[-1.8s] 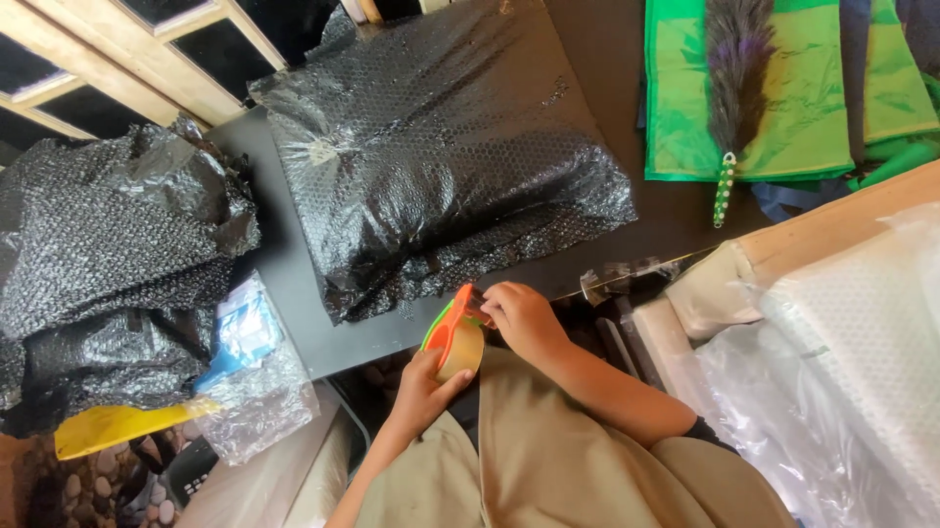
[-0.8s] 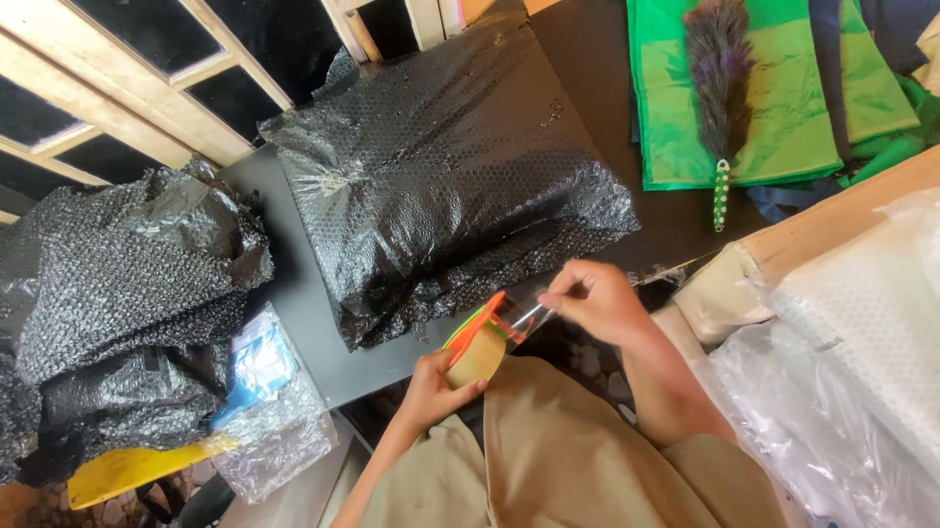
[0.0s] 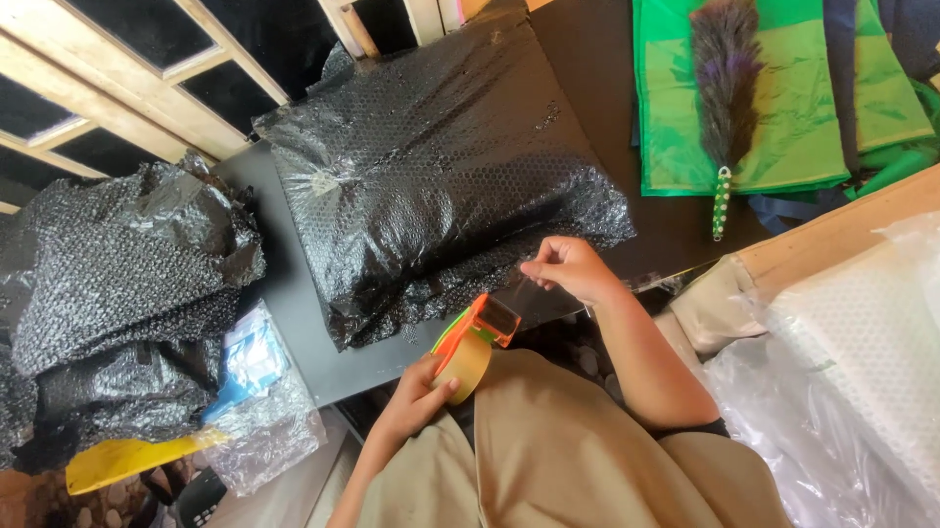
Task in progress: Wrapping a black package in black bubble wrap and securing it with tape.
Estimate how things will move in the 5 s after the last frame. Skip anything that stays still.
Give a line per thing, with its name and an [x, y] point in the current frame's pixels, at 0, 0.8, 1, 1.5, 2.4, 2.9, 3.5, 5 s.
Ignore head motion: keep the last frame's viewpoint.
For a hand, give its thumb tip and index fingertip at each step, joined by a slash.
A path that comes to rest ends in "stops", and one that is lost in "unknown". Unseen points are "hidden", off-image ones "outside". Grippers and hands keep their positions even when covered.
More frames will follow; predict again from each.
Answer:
orange tape dispenser with tape roll: [470, 346] [458, 373] [461, 367] [486, 360] [474, 355] [457, 351] [446, 357] [468, 358]
clear tape strip: [517, 290] [500, 348] [514, 354] [572, 317] [568, 316] stops
left hand: [457, 378]/[449, 385] [468, 415]/[433, 412] [467, 411]/[443, 403] [486, 404]/[469, 396] [480, 395]/[466, 389] [464, 389]/[451, 377] [456, 400]/[438, 389] [468, 395]/[454, 389]
right hand: [523, 267]/[542, 270] [495, 340]/[510, 337] [516, 338]/[529, 342] [567, 305]/[566, 299] [556, 312]/[576, 281] [490, 328]/[491, 305] [482, 335]/[485, 339] [515, 287]/[525, 289]

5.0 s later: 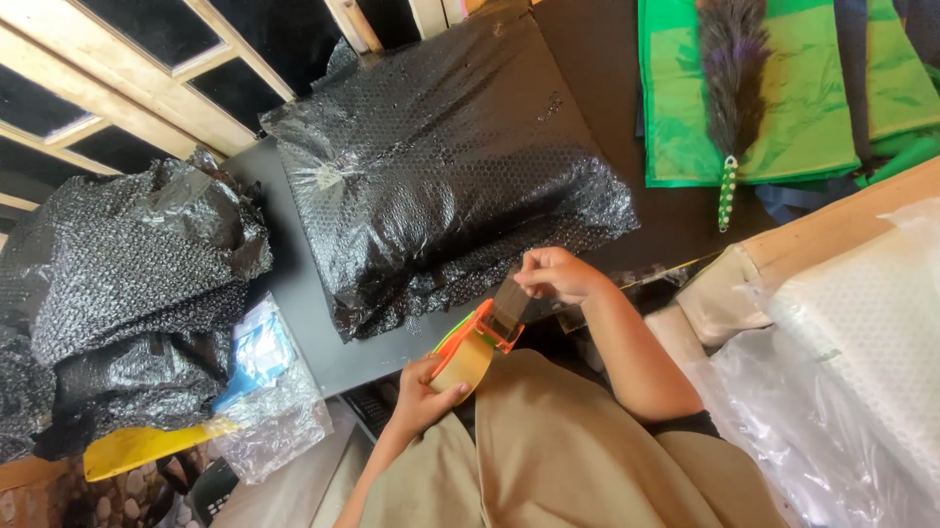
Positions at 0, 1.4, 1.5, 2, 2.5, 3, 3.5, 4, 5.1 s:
orange tape dispenser with tape roll: [468, 349] [455, 369] [453, 371] [449, 377] [456, 365] [442, 375] [435, 384] [446, 374] [457, 373]
clear tape strip: [511, 298] [540, 321] stops
left hand: [468, 385]/[455, 379] [451, 404]/[439, 406] [450, 404]/[436, 409] [451, 408]/[438, 417] [458, 398]/[444, 404] [446, 408]/[417, 416] [437, 407]/[398, 418] [452, 412]/[422, 410] [459, 405]/[426, 417]
right hand: [515, 278]/[526, 281] [531, 311]/[532, 308] [531, 314]/[533, 310] [525, 301]/[545, 282] [495, 325]/[491, 303] [469, 345]/[475, 349] [468, 356]/[474, 363] [474, 352]/[493, 357] [485, 340]/[499, 335]

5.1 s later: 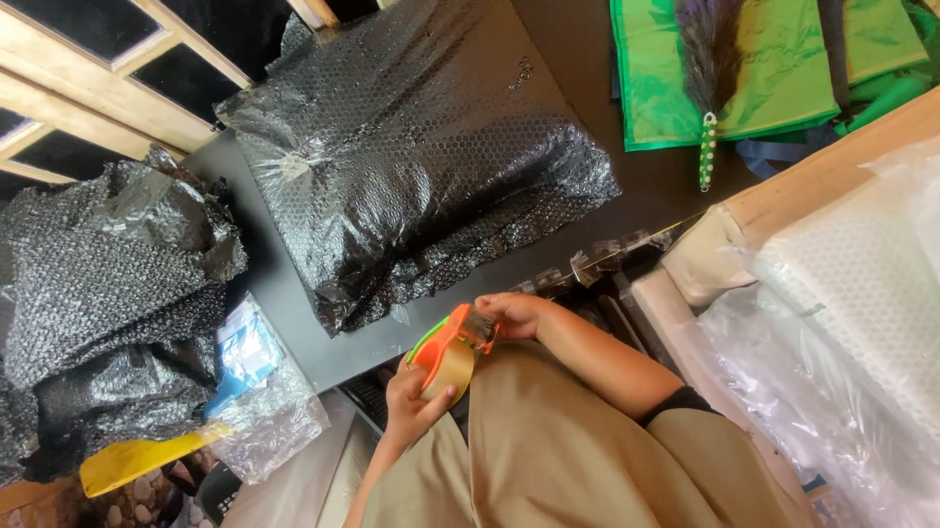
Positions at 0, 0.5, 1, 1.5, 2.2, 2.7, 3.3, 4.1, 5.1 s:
orange tape dispenser with tape roll: [448, 353] [322, 356] [265, 362] [261, 353] stops
package in black bubble wrap: [416, 158] [416, 158] [416, 158] [416, 158] [413, 143] [418, 136] [416, 135] [407, 129] [418, 107]
clear tape strip: [480, 326] [493, 323] [502, 318] [498, 305] stops
left hand: [452, 385]/[420, 400] [336, 379]/[317, 360] [301, 363]/[282, 368] [325, 356]/[304, 347] [438, 244]/[428, 223] [467, 267]/[432, 225] [428, 245]/[423, 236] [430, 211]/[445, 203] [430, 206]/[444, 194]
right hand: [475, 318]/[488, 311] [490, 314]/[493, 305] [498, 311]/[505, 293] [517, 358]/[524, 352] [494, 197]/[489, 196] [482, 226]/[486, 223] [456, 182]/[459, 183] [450, 181]/[456, 173] [653, 242]/[653, 239]

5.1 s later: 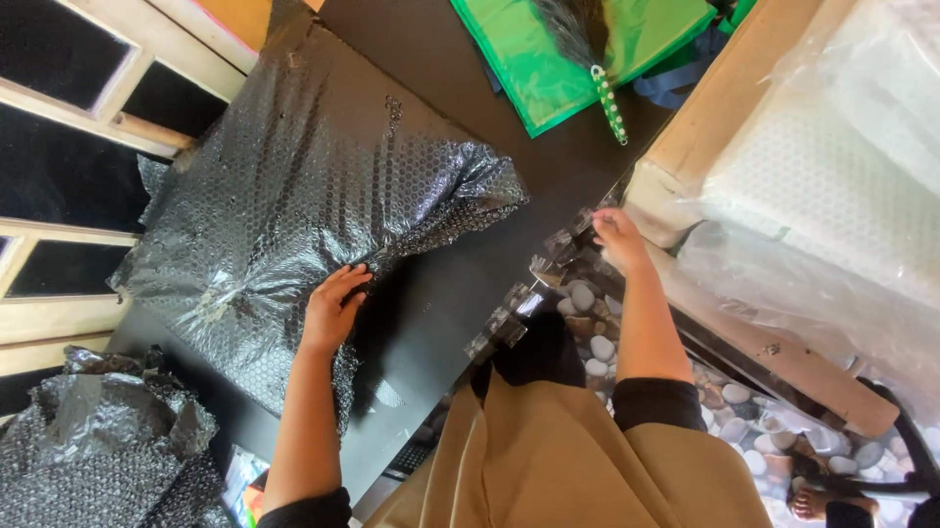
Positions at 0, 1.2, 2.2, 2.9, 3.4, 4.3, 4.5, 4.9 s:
package in black bubble wrap: [301, 205] [303, 217] [293, 223] [294, 213] [289, 210] [301, 219] [296, 228] [289, 235]
clear tape strip: [583, 226] [533, 244] [372, 262] [349, 252] [339, 247] hidden hidden hidden
left hand: [362, 294]/[370, 277] [359, 298]/[362, 282] [368, 288]/[355, 279] [356, 268]/[337, 251] [373, 277]/[341, 254] [320, 414]/[308, 420] [321, 418]/[309, 413] [353, 414]/[326, 386]
right hand: [596, 220]/[595, 216] [536, 252]/[545, 243] [374, 268]/[373, 250] [362, 262]/[349, 248] [369, 269]/[339, 247] [340, 382]/[331, 383] [347, 384]/[350, 384] [345, 416]/[353, 416]

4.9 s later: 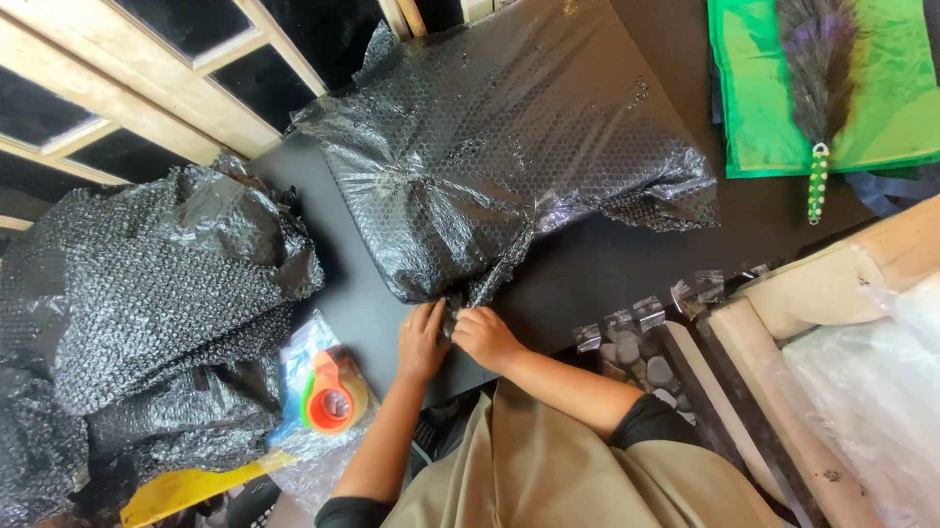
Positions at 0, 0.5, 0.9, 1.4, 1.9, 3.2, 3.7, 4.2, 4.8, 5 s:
left hand: [445, 337]/[444, 298] [422, 307]/[432, 308] [430, 301]/[432, 310] [433, 310]/[432, 307] [409, 289]/[411, 281] [413, 280]/[409, 275] stops
right hand: [451, 332]/[456, 337] [411, 312]/[417, 301] [434, 286]/[440, 280] [433, 283]/[437, 284] [425, 280]/[431, 272] [479, 281]/[471, 249] [734, 313]/[743, 301] [724, 284]/[728, 285] [756, 299]/[761, 302] [742, 293]/[752, 297]

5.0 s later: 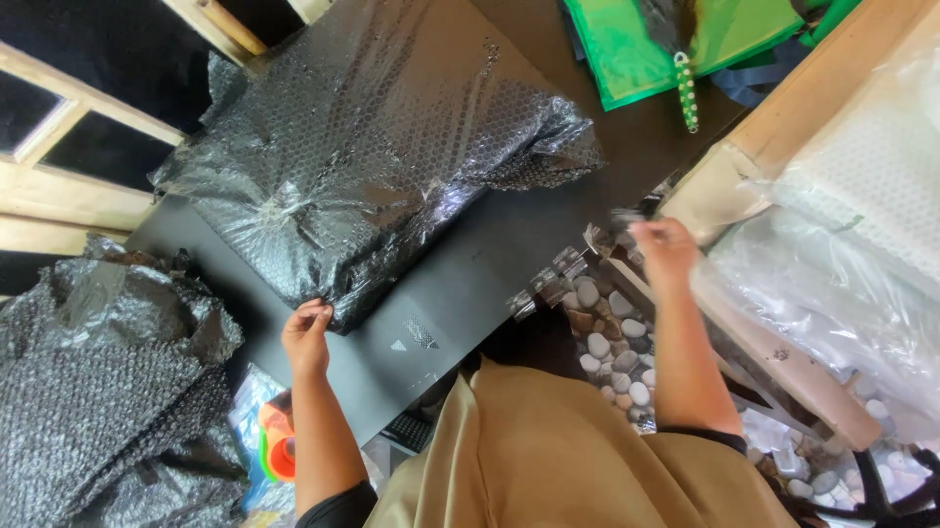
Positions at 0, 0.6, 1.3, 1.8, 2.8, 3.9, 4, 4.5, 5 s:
package in black bubble wrap: [373, 151] [373, 151] [364, 153] [365, 150] [371, 145] [398, 129] [402, 121] [397, 125] [404, 116]
clear tape strip: [627, 220] [335, 307] [330, 301] [339, 302] hidden hidden hidden hidden hidden
left hand: [331, 307]/[322, 308] [331, 309]/[323, 310] [317, 297]/[312, 301] [332, 297]/[312, 302] [348, 311]/[321, 294] [542, 214]/[546, 215] [550, 204]/[554, 203] [538, 180]/[541, 168] [542, 149]/[535, 148]
right hand: [634, 225]/[644, 226] [339, 304]/[341, 297] [337, 306]/[344, 297] [350, 306]/[352, 290] [468, 235]/[460, 221] [575, 198]/[554, 171] [581, 205]/[553, 173] [561, 165]/[561, 158] [550, 139]/[560, 136]

